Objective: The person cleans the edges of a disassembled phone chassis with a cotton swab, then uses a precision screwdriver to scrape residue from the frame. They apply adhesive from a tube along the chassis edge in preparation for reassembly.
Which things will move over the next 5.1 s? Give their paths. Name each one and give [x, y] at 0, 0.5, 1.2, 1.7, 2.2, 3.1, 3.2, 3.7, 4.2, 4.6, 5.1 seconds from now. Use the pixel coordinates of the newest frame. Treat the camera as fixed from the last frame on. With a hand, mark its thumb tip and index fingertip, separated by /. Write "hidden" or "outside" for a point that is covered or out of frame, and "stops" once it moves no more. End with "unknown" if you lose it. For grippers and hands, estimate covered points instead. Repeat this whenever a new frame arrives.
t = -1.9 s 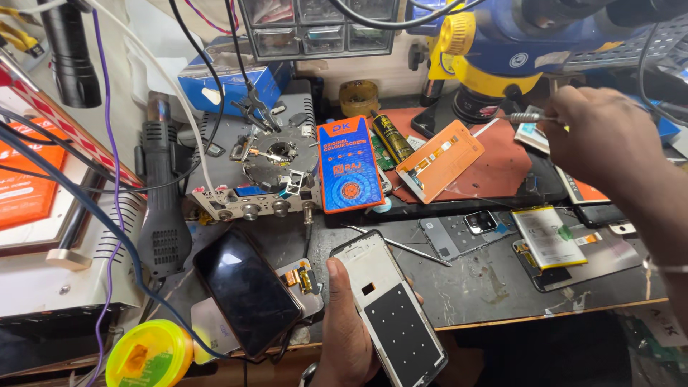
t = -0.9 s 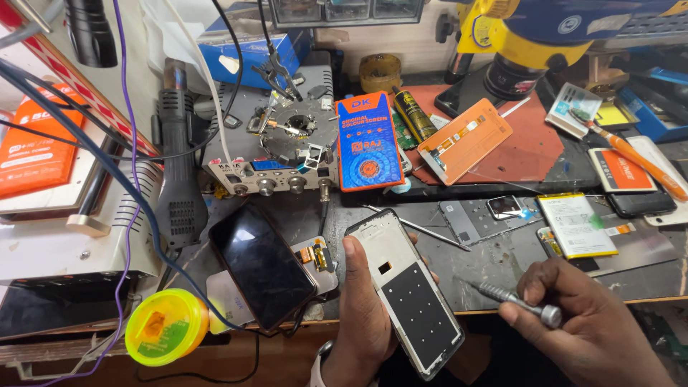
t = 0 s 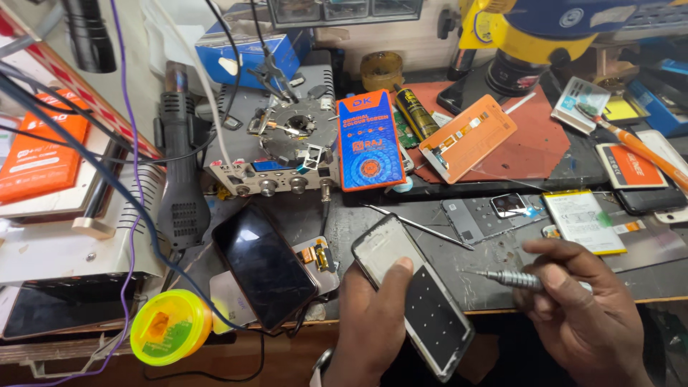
phone chassis with black and silver plate: [412, 296] [417, 311] [425, 316] [427, 318] [426, 318] [425, 318] [425, 318] [423, 315] [425, 313] stops
silver precision screwdriver: [527, 281] [501, 288] [502, 327] [495, 334] [493, 340] [484, 356] [479, 350] [471, 331] [479, 334] [475, 323] [463, 297]
left hand: [402, 261]/[408, 247] [397, 267]/[380, 228] [394, 265]/[392, 238] [394, 265]/[393, 235] [395, 265]/[391, 239] [395, 263]/[392, 236] stops
right hand: [552, 276]/[536, 260] [492, 302]/[496, 281] [476, 326]/[480, 305] [472, 330]/[477, 308] [469, 332]/[476, 314] [461, 340]/[467, 325] [458, 337]/[464, 322] [458, 334]/[465, 320] [452, 325]/[458, 311] [447, 314]/[451, 300] [436, 294]/[442, 281]

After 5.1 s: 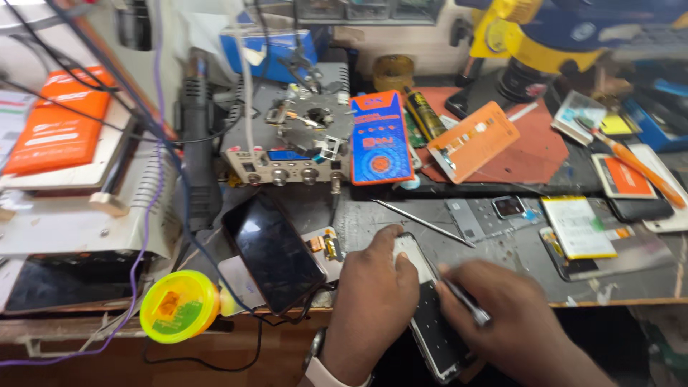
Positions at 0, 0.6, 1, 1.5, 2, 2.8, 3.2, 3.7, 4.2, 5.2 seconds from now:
silver precision screwdriver: [462, 295] [467, 301] [480, 319] [470, 302] [472, 305] [476, 305] [479, 314] [472, 304] [519, 299] [486, 316]
right hand: [437, 291]/[443, 279] [453, 305]/[455, 285] [464, 320]/[468, 303] [457, 309]/[461, 293] [457, 307]/[461, 288] [464, 313]/[470, 292] [465, 318]/[470, 299] [459, 309]/[464, 290] [500, 303]/[498, 276] [466, 315]/[470, 298]

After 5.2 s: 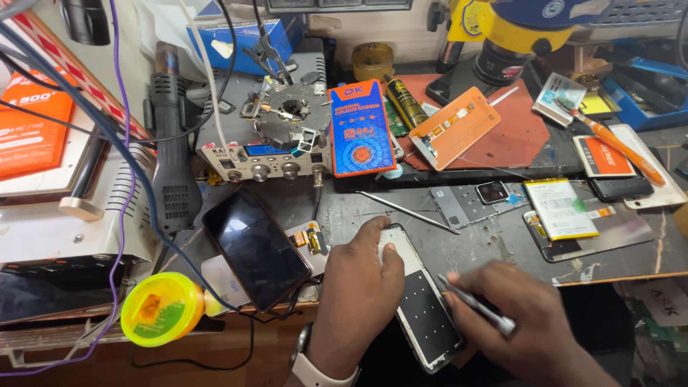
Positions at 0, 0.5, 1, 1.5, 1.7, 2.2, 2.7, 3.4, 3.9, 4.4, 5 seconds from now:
silver precision screwdriver: [474, 302] [487, 316] [459, 281] [452, 266] [476, 277] [460, 271] [455, 277] [468, 295] [464, 289] [442, 265] [456, 267]
right hand: [454, 302]/[458, 285] [457, 305]/[463, 291] [442, 284]/[446, 264] [434, 268]/[437, 247] [453, 279]/[458, 263] [438, 272]/[443, 253] [437, 281]/[438, 256] [450, 299]/[452, 274] [442, 290]/[442, 262] [425, 263]/[428, 237] [431, 267]/[432, 242]

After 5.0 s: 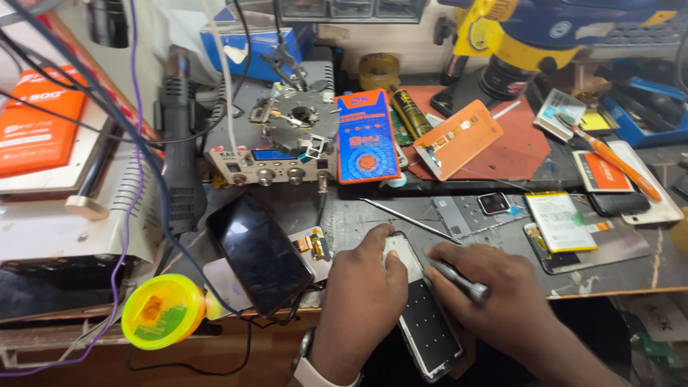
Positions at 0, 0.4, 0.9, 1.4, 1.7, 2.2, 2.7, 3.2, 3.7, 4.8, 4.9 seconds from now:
phone chassis with black and silver plate: [418, 305] [418, 307] [417, 306] [417, 304] [418, 304] [416, 306] [416, 305] [416, 307] [415, 306] [379, 290] [374, 283]
silver precision screwdriver: [457, 277] [444, 271] [465, 308] [462, 296] [457, 285] [459, 278] [456, 269] [459, 276] [450, 276] [480, 266] [457, 259]
left hand: [393, 256]/[390, 229] [392, 256]/[390, 231] [391, 256]/[388, 230] [392, 253]/[389, 228] [391, 250]/[390, 225] [391, 256]/[388, 231] [392, 254]/[391, 230] [391, 254]/[391, 230] [392, 253]/[392, 226] [354, 259]/[335, 212] [347, 258]/[325, 214]
right hand: [432, 277]/[433, 252] [425, 272]/[428, 246] [447, 311]/[449, 284] [437, 290]/[441, 264] [437, 283]/[438, 257] [436, 283]/[438, 258] [434, 272]/[434, 249] [436, 281]/[435, 256] [435, 279]/[434, 254] [454, 292]/[473, 289] [437, 282]/[474, 277]

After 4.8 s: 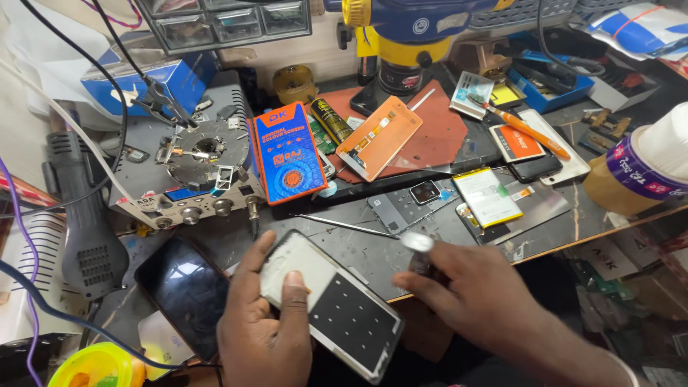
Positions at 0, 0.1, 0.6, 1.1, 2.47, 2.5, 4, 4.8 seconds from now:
phone chassis with black and silver plate: [326, 303] [321, 296] [345, 287] [349, 288] [347, 288] [347, 288] [348, 293] [355, 288]
silver precision screwdriver: [417, 256] [395, 254] [369, 241] stops
orange toothbrush: [523, 128] [523, 128] [524, 120] [519, 190] [425, 284] [425, 282] [389, 260] [420, 279]
left hand: [295, 278]/[268, 235] [288, 279]/[260, 238] [314, 270]/[310, 246] [326, 267]/[313, 243] [325, 264]/[320, 243] [325, 263]/[320, 242] [328, 258]/[330, 240] [329, 260]/[317, 231]
right hand: [404, 285]/[423, 277] [387, 279]/[422, 265] [514, 126]/[520, 108] [530, 215]/[527, 201] [461, 319]/[405, 266] [457, 316]/[401, 264] [430, 343]/[374, 244] [434, 342]/[396, 260]

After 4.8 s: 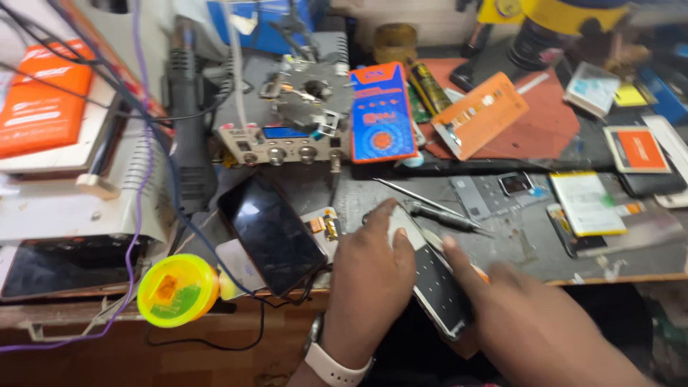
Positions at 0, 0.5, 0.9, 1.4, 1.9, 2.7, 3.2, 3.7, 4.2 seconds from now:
orange toothbrush: [480, 275] [465, 260] [516, 316] [511, 317] [513, 325] [528, 343] [523, 334] [520, 329] [513, 321]
right hand: [481, 340]/[458, 250] [470, 302]/[438, 230] [531, 351]/[492, 282] [523, 356]/[479, 280] [525, 362]/[485, 290] [550, 369]/[504, 313] [528, 370]/[493, 300] [530, 363]/[494, 295] [523, 359]/[483, 286]

